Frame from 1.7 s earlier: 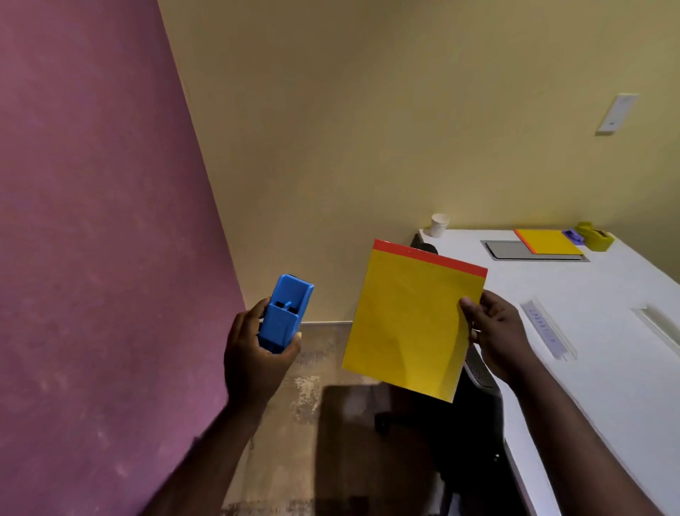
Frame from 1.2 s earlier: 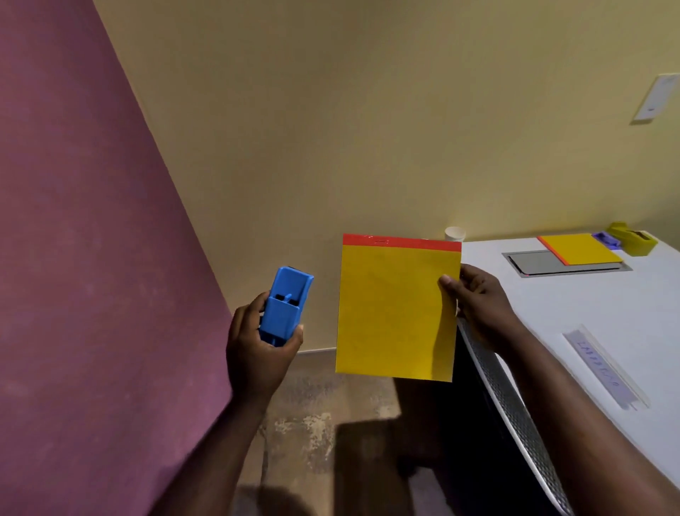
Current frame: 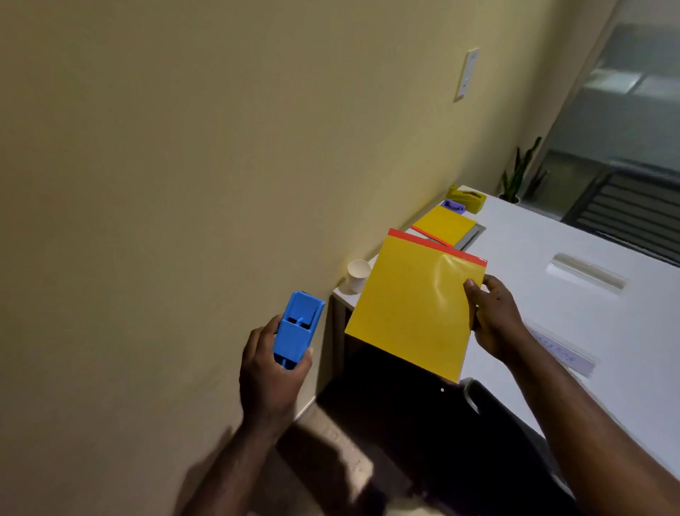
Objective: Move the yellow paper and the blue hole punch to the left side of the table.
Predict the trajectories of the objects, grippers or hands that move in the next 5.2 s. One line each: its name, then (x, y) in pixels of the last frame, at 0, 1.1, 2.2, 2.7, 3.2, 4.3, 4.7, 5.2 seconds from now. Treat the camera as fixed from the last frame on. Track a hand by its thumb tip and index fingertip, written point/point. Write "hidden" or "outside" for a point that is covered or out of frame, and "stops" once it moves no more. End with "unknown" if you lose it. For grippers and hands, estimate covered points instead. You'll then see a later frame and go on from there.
yellow paper pad with red strip: (416, 304) (449, 265) (415, 253) stops
blue hole punch: (297, 329) (377, 290) (369, 307) (369, 308) (379, 297) (407, 278) (390, 271) (386, 268)
left hand: (309, 351)/(279, 317) (383, 301)/(372, 276) (376, 325)/(365, 296) (376, 328)/(364, 298) (383, 309)/(372, 285) (373, 322)/(349, 298) (371, 314)/(344, 292) (371, 316)/(344, 293)
right hand: (469, 279)/(464, 274) (477, 267)/(479, 262) (437, 254)/(440, 253) (437, 253)/(444, 256) (428, 261)/(427, 255) (413, 288)/(422, 273) (393, 278)/(409, 271) (388, 277)/(405, 271)

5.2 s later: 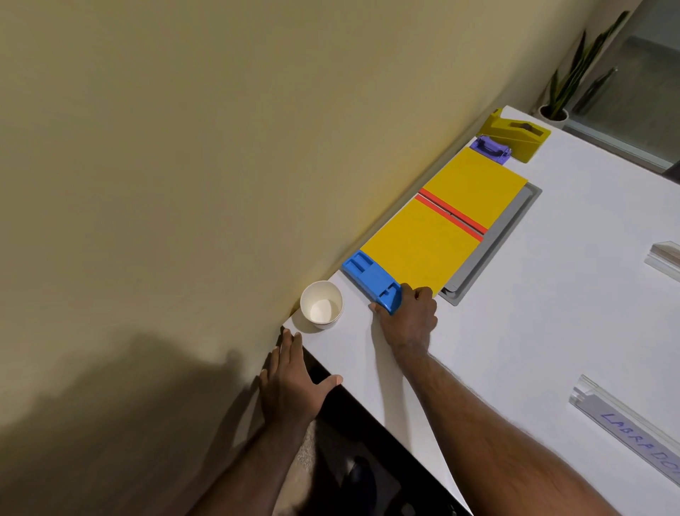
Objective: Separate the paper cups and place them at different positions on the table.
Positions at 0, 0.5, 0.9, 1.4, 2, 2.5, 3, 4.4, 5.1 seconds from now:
white paper cup: (321, 302) (321, 302) (322, 303) (331, 313) (345, 439) hidden hidden hidden hidden
white paper cup: (322, 314) (322, 314) (321, 312) (329, 321) (328, 455) outside hidden hidden outside
left hand: (340, 383)/(296, 336) (339, 372)/(291, 330) (339, 372)/(292, 330) (336, 373)/(290, 329) (347, 502)/(311, 380) unknown
right hand: (374, 302)/(403, 286) (343, 300)/(369, 274) (299, 329)/(331, 276) (305, 333)/(335, 289) (276, 484)/(359, 393) unknown

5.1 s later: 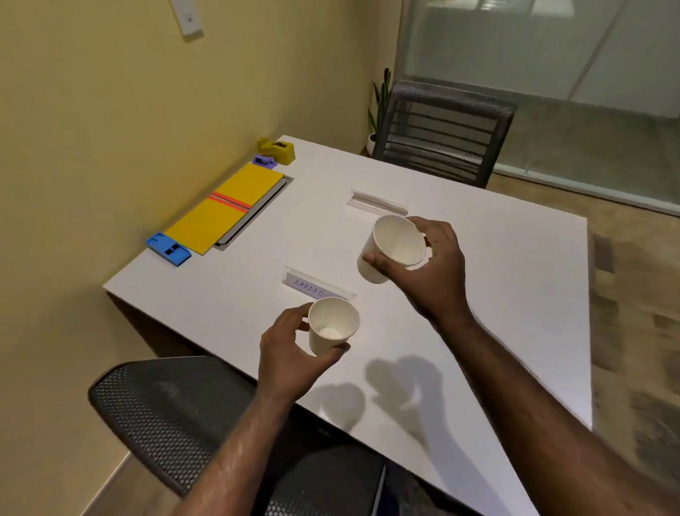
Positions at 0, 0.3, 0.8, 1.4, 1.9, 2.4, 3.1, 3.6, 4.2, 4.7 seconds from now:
white paper cup: (393, 246) (383, 277) (370, 301) stops
white paper cup: (331, 325) (314, 312) (316, 324) (313, 331) (357, 344) (488, 405) outside outside outside outside
left hand: (347, 345)/(318, 306) (331, 333)/(299, 299) (332, 347)/(302, 312) (333, 355)/(304, 317) (375, 376)/(349, 328) (505, 446)/(486, 377) outside outside outside outside
right hand: (367, 256)/(400, 225) (363, 286)/(390, 262) (356, 313)/(374, 290) (357, 322)/(387, 284) (406, 349)/(429, 310) (492, 443)/(525, 393) outside outside outside outside

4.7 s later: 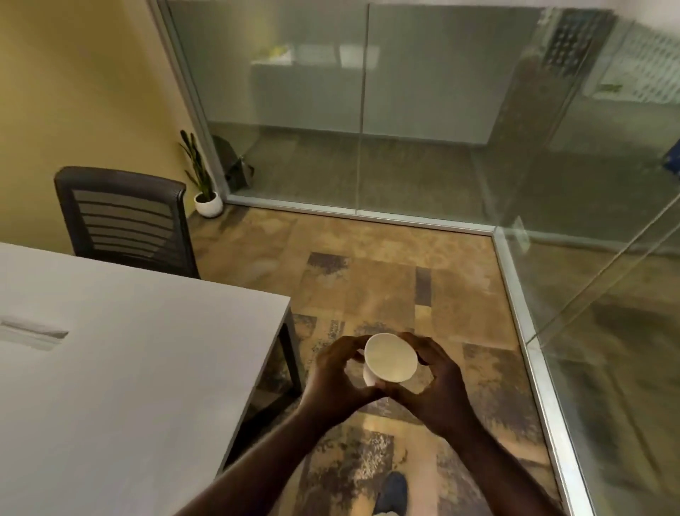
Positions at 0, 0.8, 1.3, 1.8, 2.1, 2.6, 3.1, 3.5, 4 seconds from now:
white paper cup: (389, 360) (334, 211) (289, 175) (240, 159) (207, 178) (144, 216) (90, 275) (62, 316) (60, 327)
left hand: (396, 385)/(377, 338) (342, 219)/(322, 207) (294, 181)/(275, 177) (251, 162)/(228, 165) (216, 184)/(192, 184) (175, 226)/(137, 239) (189, 296)/(166, 330) (195, 321)/(180, 357) (196, 319)/(182, 357)
right hand: (379, 385)/(396, 334) (334, 224)/(331, 202) (290, 181)/(282, 167) (250, 161)/(228, 154) (217, 180)/(191, 174) (158, 218)/(127, 217) (101, 276)/(72, 277) (75, 317)/(48, 319) (72, 329)/(44, 330)

